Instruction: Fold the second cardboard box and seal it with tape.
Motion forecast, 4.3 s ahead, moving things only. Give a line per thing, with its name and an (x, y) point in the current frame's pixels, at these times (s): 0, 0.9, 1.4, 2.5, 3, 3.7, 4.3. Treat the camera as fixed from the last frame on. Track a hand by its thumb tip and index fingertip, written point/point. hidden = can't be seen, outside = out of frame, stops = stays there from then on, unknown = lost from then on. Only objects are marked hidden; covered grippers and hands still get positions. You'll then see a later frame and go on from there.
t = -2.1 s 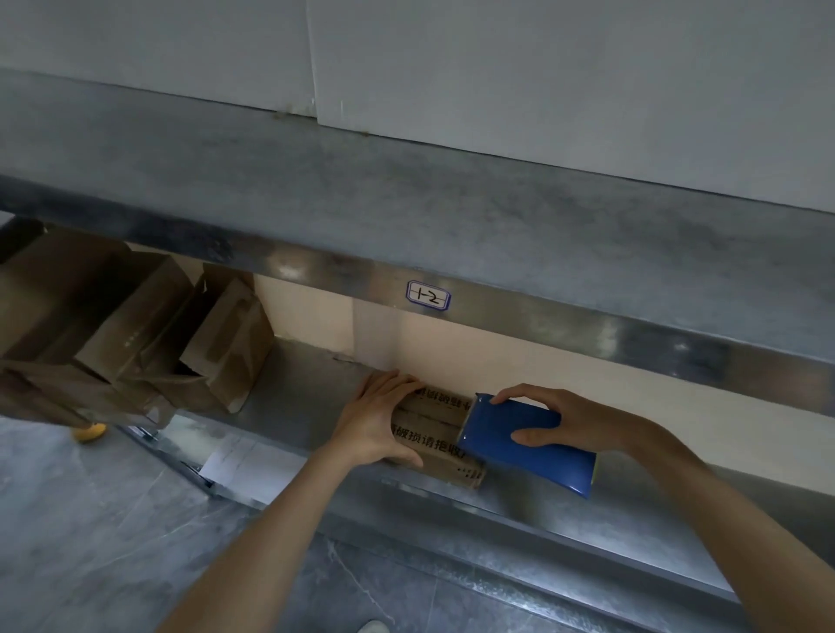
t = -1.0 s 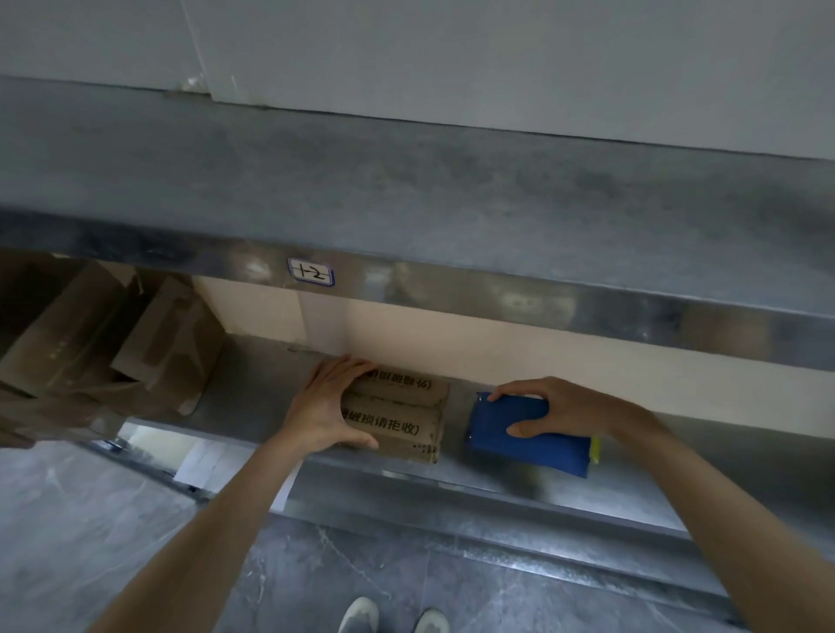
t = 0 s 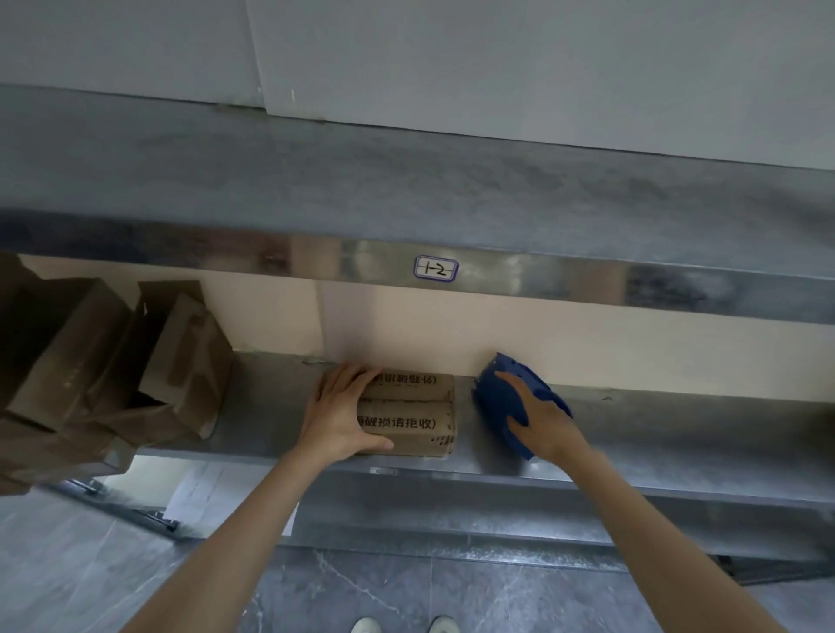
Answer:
small printed cardboard box: (395, 412) (384, 401) (372, 406) (380, 404) (375, 404) (392, 412) (397, 414)
left hand: (396, 441)/(377, 364) (381, 434)/(356, 365) (367, 436)/(370, 380) (368, 428)/(348, 369) (348, 406)/(337, 373) (383, 422)/(336, 390) (394, 425)/(353, 392)
right hand: (510, 419)/(499, 375) (417, 383)/(429, 354) (399, 416)/(388, 386) (420, 391)/(415, 373) (420, 414)/(418, 394) (494, 414)/(492, 373) (501, 416)/(493, 365)

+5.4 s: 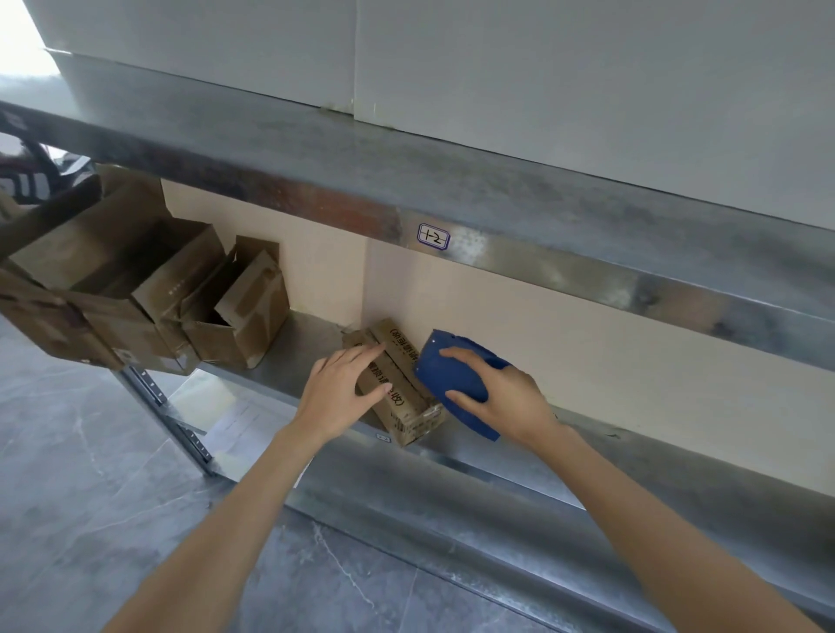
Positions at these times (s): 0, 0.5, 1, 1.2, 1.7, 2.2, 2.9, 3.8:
blue tape dispenser: (466, 382) (439, 417) (440, 429) (441, 434) (447, 439) (447, 438) (526, 426) (540, 435)
left hand: (389, 379)/(383, 341) (382, 405)/(405, 390) (391, 417)/(410, 405) (394, 419)/(414, 409) (398, 426)/(418, 417) (390, 417)/(400, 417) (356, 404)/(355, 405) (392, 420)/(395, 400)
right hand: (450, 387)/(447, 345) (433, 437)/(408, 400) (437, 454)/(413, 411) (438, 457)/(413, 418) (442, 466)/(418, 427) (443, 462)/(422, 408) (519, 441)/(498, 396) (533, 450)/(511, 408)

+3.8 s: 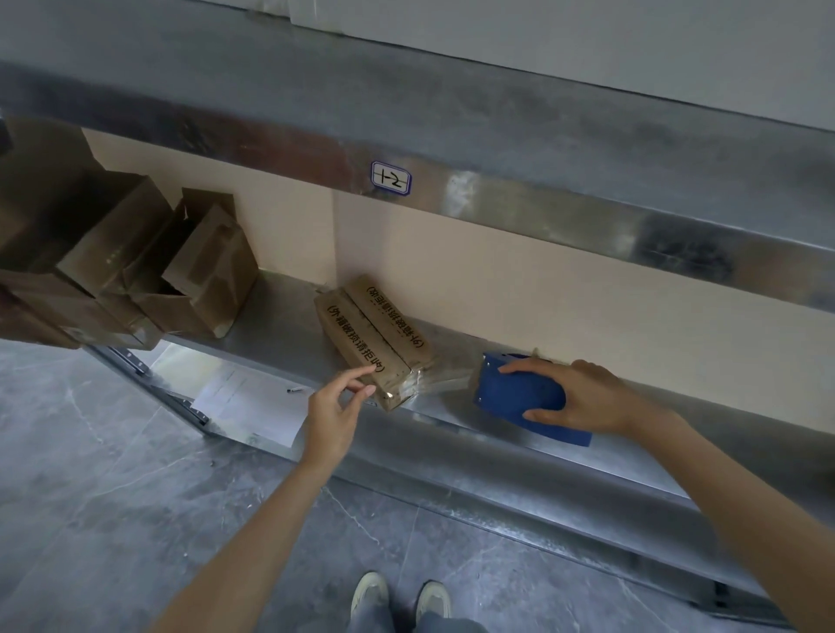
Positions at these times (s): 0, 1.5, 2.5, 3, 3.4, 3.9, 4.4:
small printed cardboard box: (374, 341) (371, 336) (343, 339) stops
blue tape dispenser: (532, 397) (521, 385) (442, 372) (445, 344) (465, 355) (460, 356) (467, 351)
left hand: (373, 387)/(375, 367) (403, 398)/(375, 356) (340, 404)/(332, 352) (343, 403)/(331, 353) (353, 405)/(338, 353) (353, 401)/(339, 352) (351, 391)/(340, 351)
right hand: (524, 411)/(500, 369) (513, 403)/(493, 356) (431, 388)/(410, 350) (426, 354)/(425, 311) (456, 368)/(454, 322) (452, 359)/(454, 309) (375, 388)/(370, 348)

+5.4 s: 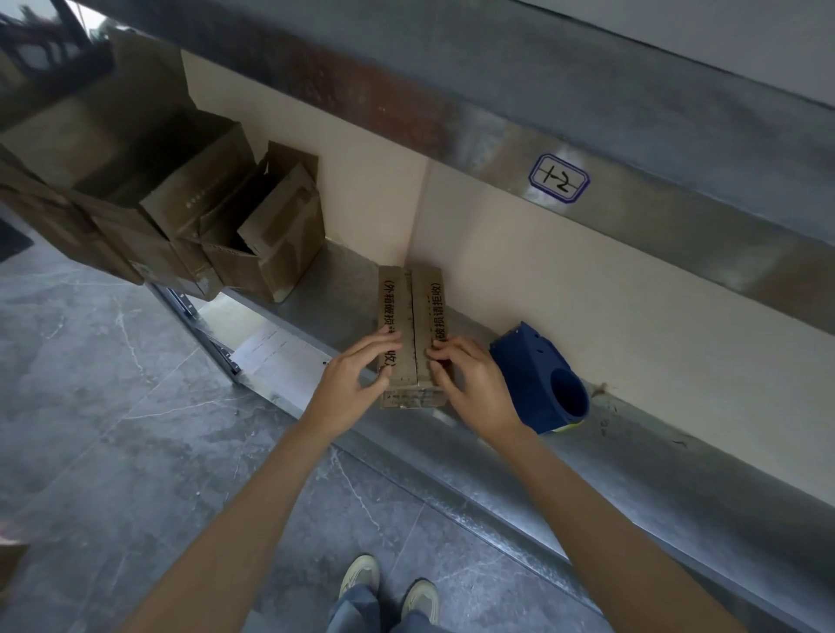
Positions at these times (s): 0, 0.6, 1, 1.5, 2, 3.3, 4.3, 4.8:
small printed cardboard box: (412, 335) (413, 335) (413, 335) (413, 334) (414, 333) (381, 326) (392, 320) (395, 321)
blue tape dispenser: (539, 380) (539, 380) (539, 380) (539, 380) (539, 380) (539, 380) (539, 380) (521, 376)
left hand: (386, 369)/(402, 345) (382, 369)/(401, 345) (377, 373)/(400, 347) (393, 371)/(401, 347) (414, 392)/(403, 345) (334, 353)/(338, 306) (360, 324)/(359, 280) (396, 334)/(399, 284)
right hand: (434, 364)/(431, 354) (447, 368)/(432, 354) (462, 377)/(433, 349) (438, 368)/(432, 352) (421, 396)/(431, 357) (357, 374)/(360, 341) (422, 373)/(449, 327) (517, 370)/(545, 341)

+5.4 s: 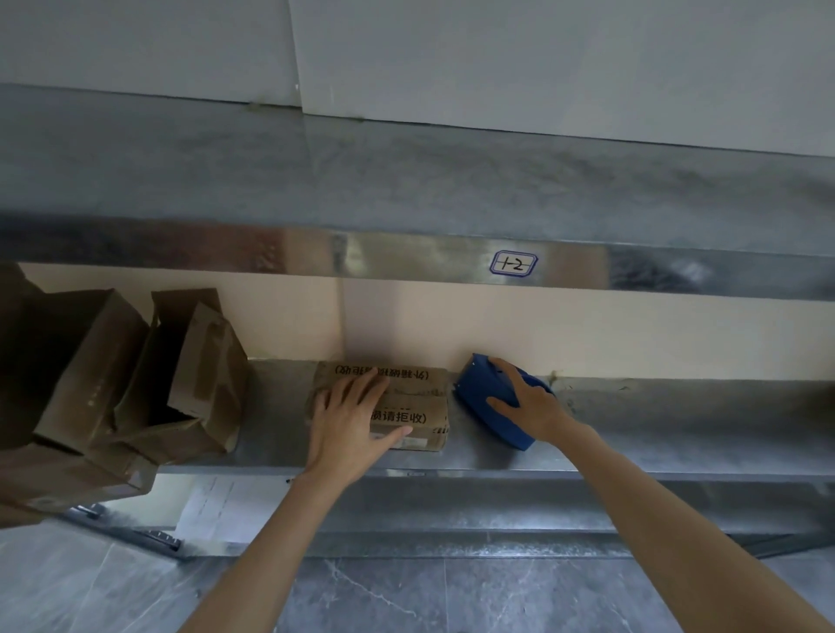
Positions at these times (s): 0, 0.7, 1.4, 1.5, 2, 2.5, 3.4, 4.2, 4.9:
small printed cardboard box: (381, 405) (393, 405) (454, 409) (471, 417) (495, 457) (495, 477) (495, 477) (495, 477) (471, 466)
blue tape dispenser: (502, 399) (505, 391) (508, 375) (503, 379) (474, 418) (470, 455) (542, 429) (558, 421) (552, 423)
left hand: (409, 425)/(382, 382) (414, 426)/(384, 382) (450, 431)/(422, 394) (448, 443)/(423, 399) (397, 429)/(385, 398) (384, 465)/(412, 441) (357, 472)/(361, 472) (403, 469)/(401, 462) (401, 463)/(402, 456)
right hand: (488, 398)/(494, 358) (495, 381)/(487, 346) (496, 380)/(484, 345) (495, 386)/(478, 354) (473, 423)/(441, 392) (476, 472)/(429, 452) (540, 447)/(502, 407) (553, 438)/(518, 402) (545, 437)/(511, 399)

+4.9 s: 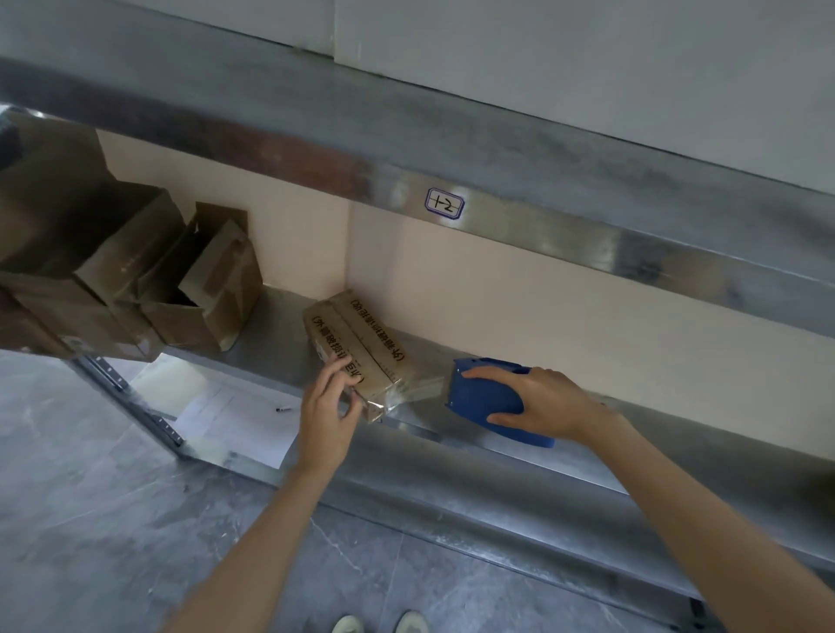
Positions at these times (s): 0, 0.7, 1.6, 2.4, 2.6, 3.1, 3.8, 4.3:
small printed cardboard box: (357, 354) (353, 350) (356, 359) (348, 348) (347, 343) (352, 341) (351, 340) (346, 335)
blue tape dispenser: (501, 401) (501, 404) (498, 404) (454, 382) (444, 377) (437, 368) (444, 371) (458, 366)
left hand: (356, 396)/(358, 390) (355, 399)/(353, 381) (375, 412)/(359, 378) (343, 415)/(337, 375) (343, 415)/(337, 375) (345, 415)/(340, 372) (346, 412)/(339, 368) (348, 403)/(338, 366)
right hand: (488, 409)/(466, 365) (488, 412)/(466, 367) (486, 411)/(463, 366) (443, 396)/(417, 357) (431, 398)/(403, 360) (415, 374)/(411, 331) (436, 380)/(437, 330) (377, 399)/(369, 363)

